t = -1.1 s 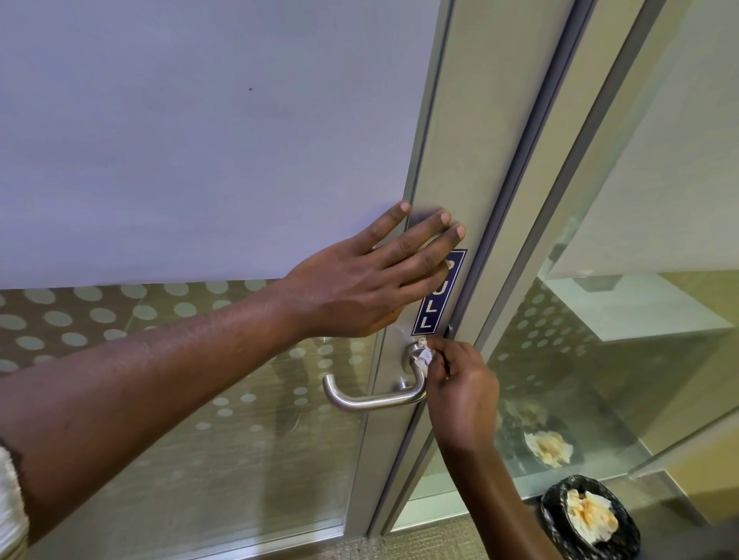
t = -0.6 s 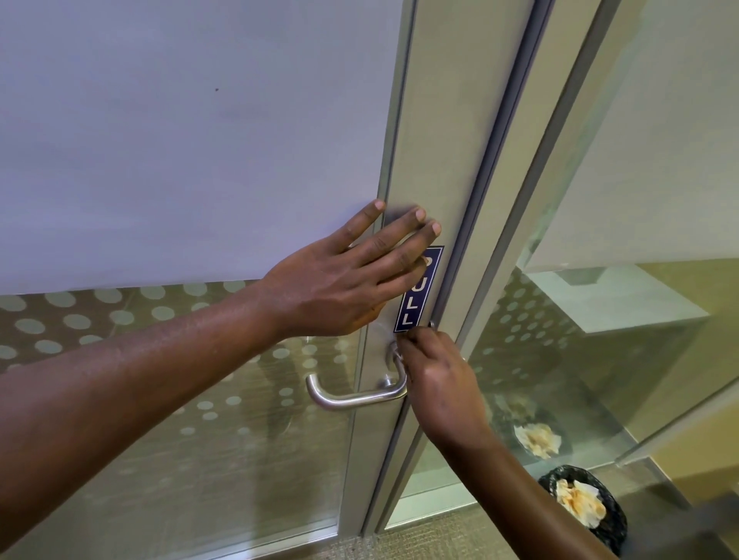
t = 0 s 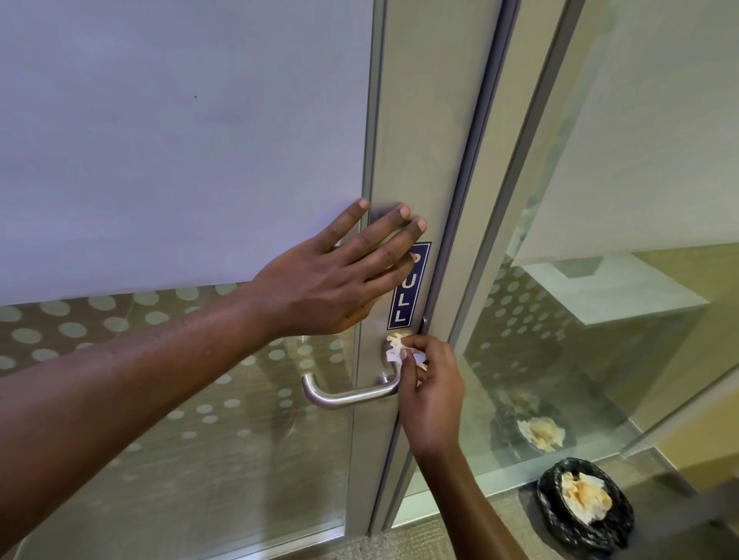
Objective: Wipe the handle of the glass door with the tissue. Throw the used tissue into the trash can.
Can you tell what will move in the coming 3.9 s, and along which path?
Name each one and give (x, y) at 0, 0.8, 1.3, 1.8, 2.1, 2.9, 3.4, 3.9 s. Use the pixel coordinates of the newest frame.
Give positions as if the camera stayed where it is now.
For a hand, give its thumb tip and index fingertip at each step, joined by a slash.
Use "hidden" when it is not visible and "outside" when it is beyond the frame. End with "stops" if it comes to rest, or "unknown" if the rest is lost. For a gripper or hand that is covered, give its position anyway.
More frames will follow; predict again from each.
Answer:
stained white tissue: (401, 351) (306, 408) (441, 405) (544, 414) (630, 420) outside (703, 433) (639, 468)
left hand: (378, 280)/(410, 236) (376, 277)/(408, 236) (379, 281)/(405, 239) (477, 340)/(500, 296) (570, 361)/(588, 321) (668, 391)/(683, 362) (628, 441)/(642, 418) (587, 476)/(594, 455)
right hand: (411, 351)/(407, 339) (315, 416)/(313, 391) (449, 390)/(440, 377) (560, 405)/(552, 384) (647, 404)/(639, 387) outside (712, 437)/(711, 430) (648, 476)/(652, 475)

